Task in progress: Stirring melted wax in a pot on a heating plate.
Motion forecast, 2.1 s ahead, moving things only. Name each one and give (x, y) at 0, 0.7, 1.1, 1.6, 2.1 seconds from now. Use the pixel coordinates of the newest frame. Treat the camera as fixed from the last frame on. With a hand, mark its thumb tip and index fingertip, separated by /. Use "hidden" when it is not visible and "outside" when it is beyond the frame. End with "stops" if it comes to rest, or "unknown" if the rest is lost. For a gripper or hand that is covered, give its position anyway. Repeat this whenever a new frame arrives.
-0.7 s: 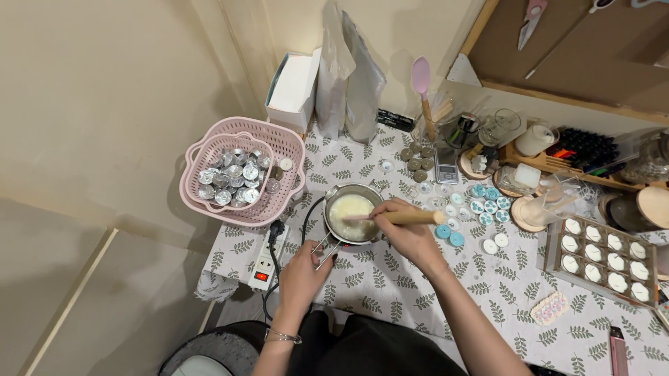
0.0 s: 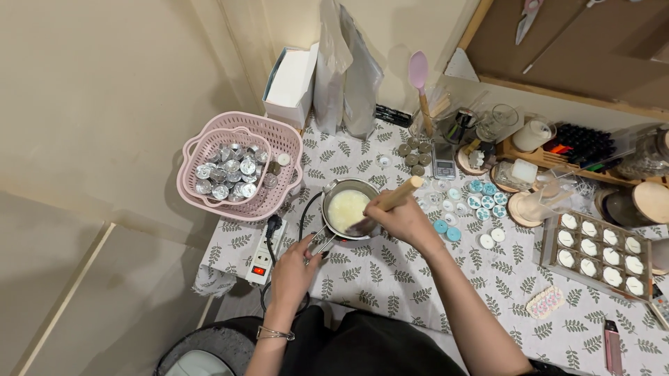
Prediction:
pink spatula with wooden handle: (385, 205) (405, 208) (385, 217) (400, 201) (400, 211)
right hand: (369, 211)/(371, 211) (382, 211)/(376, 213) (372, 215)/(363, 214) (384, 200)/(379, 201) (380, 221)/(374, 221)

